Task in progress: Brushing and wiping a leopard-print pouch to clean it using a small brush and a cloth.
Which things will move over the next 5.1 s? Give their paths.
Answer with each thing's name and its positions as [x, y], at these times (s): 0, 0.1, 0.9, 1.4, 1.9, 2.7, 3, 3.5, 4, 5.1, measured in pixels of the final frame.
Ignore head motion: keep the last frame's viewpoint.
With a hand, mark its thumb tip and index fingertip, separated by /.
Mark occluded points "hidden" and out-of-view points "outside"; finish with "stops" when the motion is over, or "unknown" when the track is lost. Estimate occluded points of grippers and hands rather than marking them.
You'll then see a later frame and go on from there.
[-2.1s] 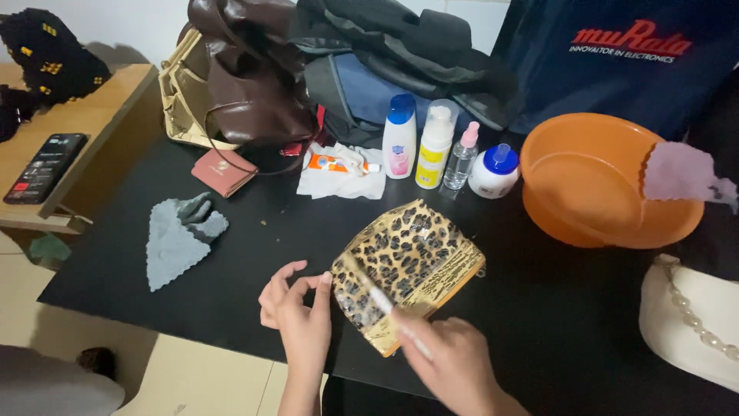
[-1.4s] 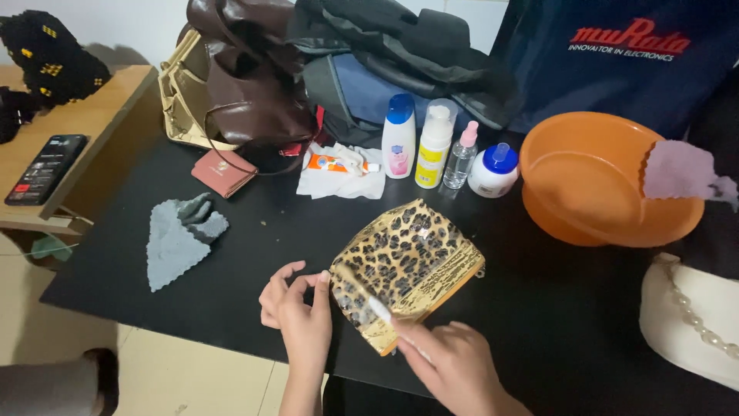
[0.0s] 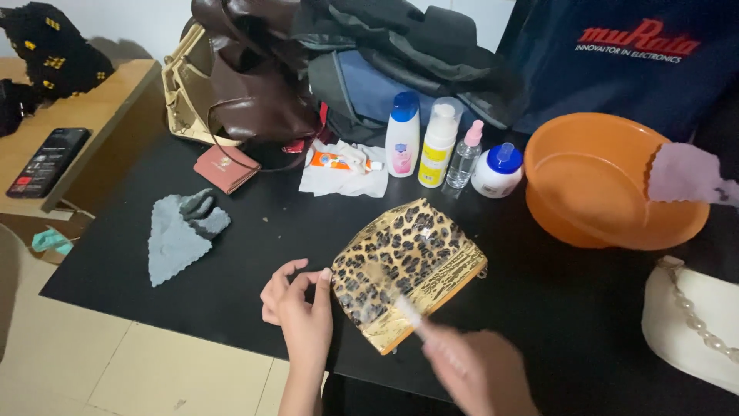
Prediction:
white and tan toothbrush: [406, 309] [385, 332] [400, 353] [459, 310] [444, 341] [476, 269] [474, 264] [468, 263] [470, 253] [420, 261]
right hand: [422, 354]/[418, 338] [416, 361]/[412, 351] [438, 384]/[422, 357] [482, 364]/[471, 346] [467, 404]/[452, 389] [496, 318]/[489, 297] [497, 301]/[491, 286] [494, 295]/[486, 275] [487, 274]/[480, 264] [462, 283]/[450, 265]

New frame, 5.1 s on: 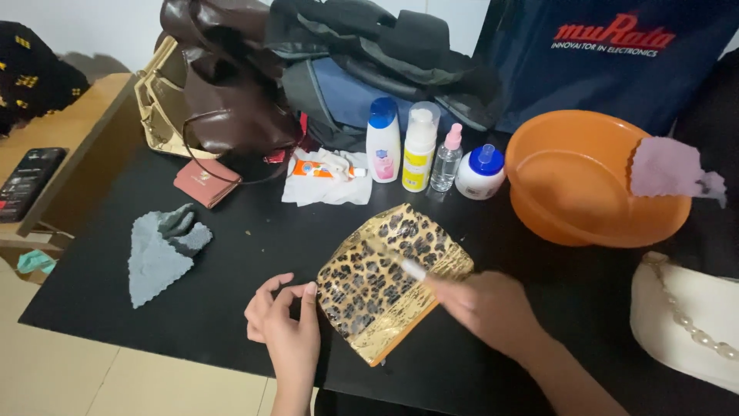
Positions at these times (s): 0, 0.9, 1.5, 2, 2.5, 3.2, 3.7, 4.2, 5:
white and tan toothbrush: [409, 267] [460, 242] [575, 188] [620, 211] [627, 214] [712, 189] hidden hidden [459, 271]
left hand: [312, 287]/[316, 298] [313, 287]/[317, 298] [314, 286]/[319, 297] [311, 286]/[316, 296] [311, 287]/[316, 297] [311, 287]/[316, 297] [310, 286]/[315, 297] [310, 287]/[315, 298] [384, 295]/[379, 283]
right hand: [451, 287]/[439, 270] [490, 276]/[478, 260] [602, 236]/[603, 254] [655, 214]/[671, 235] [646, 216]/[645, 223] outside unknown

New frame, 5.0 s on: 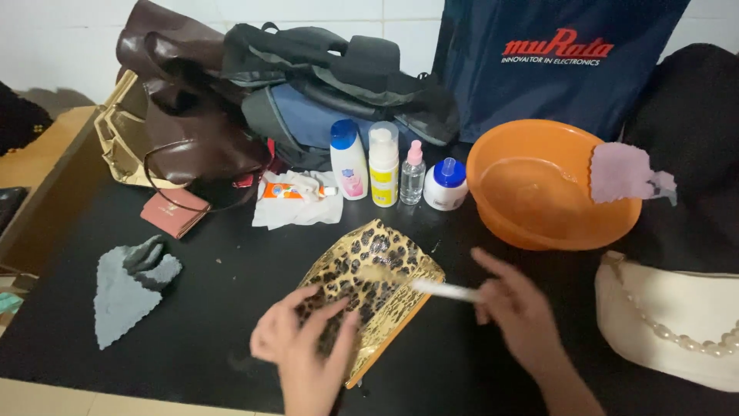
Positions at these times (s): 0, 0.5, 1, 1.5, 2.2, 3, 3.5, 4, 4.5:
white and tan toothbrush: [427, 287] [306, 188] [288, 187] [297, 203] stops
pink and gray cloth: [626, 173] [626, 173] [626, 173] [625, 171] [519, 201] [550, 167] [557, 177] hidden hidden
left hand: [355, 317]/[350, 305] [334, 197]/[345, 210] [309, 206]/[310, 182] [301, 199]/[297, 185] [266, 258]/[273, 240] [251, 256]/[262, 245] stops
right hand: [490, 289]/[481, 254] [458, 301]/[445, 275] [458, 303]/[446, 277] [624, 185]/[647, 163] [538, 213]/[519, 208] [561, 150]/[549, 159] [545, 132]/[551, 162] [547, 115]/[557, 154] [553, 120]/[573, 149]

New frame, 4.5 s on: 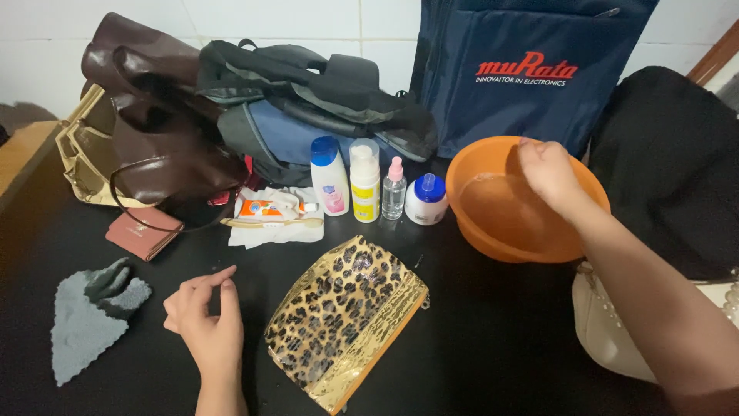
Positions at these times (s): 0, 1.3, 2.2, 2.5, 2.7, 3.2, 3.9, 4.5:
pink and gray cloth: hidden hidden [522, 161] [522, 170] [536, 178] hidden hidden hidden
left hand: [224, 282]/[237, 272] [224, 282]/[237, 271] [223, 282]/[235, 271] [222, 282]/[235, 271] [222, 283]/[235, 270] [223, 282]/[235, 271] [507, 223]/[506, 216] [487, 226]/[497, 208]
right hand: [524, 138]/[543, 166] [519, 128]/[537, 162] [511, 167]/[504, 137] [508, 167]/[495, 158] [519, 161]/[527, 170] [535, 127]/[543, 167] [560, 193]/[554, 167] [614, 199]/[596, 202]

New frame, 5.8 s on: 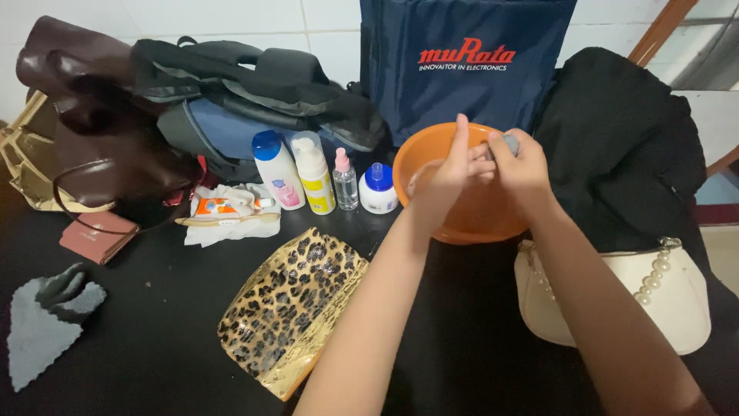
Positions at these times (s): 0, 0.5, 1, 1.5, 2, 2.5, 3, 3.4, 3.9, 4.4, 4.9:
pink and gray cloth: [503, 147] [486, 151] [467, 155] hidden hidden hidden [479, 142] [404, 234] [287, 299] [286, 251] [307, 289]
left hand: [458, 109]/[493, 147] [458, 146]/[456, 141] [446, 142]/[445, 137] [441, 144]/[441, 144] [443, 139]/[446, 149] [444, 139]/[448, 149] [458, 156]/[444, 133] [374, 209]/[372, 218] [227, 250]/[239, 247] [253, 261]/[261, 240] [258, 340]/[239, 300]
right hand: [491, 133]/[495, 150] [467, 125]/[474, 166] [470, 128]/[454, 126] [479, 111]/[490, 162] [476, 119]/[489, 161] [481, 114]/[480, 154] [483, 127]/[476, 128] [416, 224]/[409, 196] [316, 281]/[335, 268] [322, 239]/[319, 245] [324, 292]/[306, 256]

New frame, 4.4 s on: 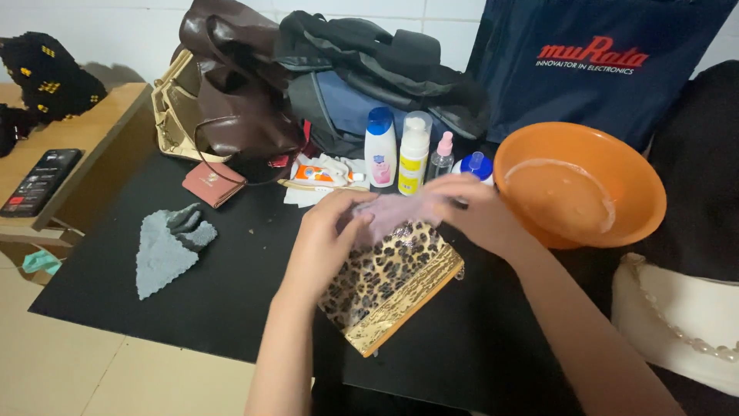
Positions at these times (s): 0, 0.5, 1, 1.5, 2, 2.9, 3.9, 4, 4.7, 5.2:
pink and gray cloth: [396, 215] [404, 256] [416, 257] [381, 292] [357, 318] [446, 327] [408, 228] [407, 227] [415, 240] [428, 251]
leopard-print pouch with gold trim: [387, 278] [387, 278] [372, 279] [386, 267] [387, 272] [393, 287] [379, 279] stops
left hand: [371, 217]/[379, 201] [358, 292]/[341, 254] [361, 343]/[318, 267] [350, 335]/[319, 268] [310, 295]/[319, 270] [339, 306]/[338, 282] [427, 343]/[405, 295] [426, 342]/[404, 295] [428, 357]/[402, 305] [386, 357]/[370, 312]
right hand: [429, 210]/[423, 217] [418, 262]/[408, 225] [404, 275]/[395, 242] [361, 310]/[358, 270] [338, 352]/[324, 312] [459, 325]/[442, 327] [393, 233]/[386, 216] [391, 235]/[378, 220] [373, 262]/[378, 226] [397, 276]/[393, 241]

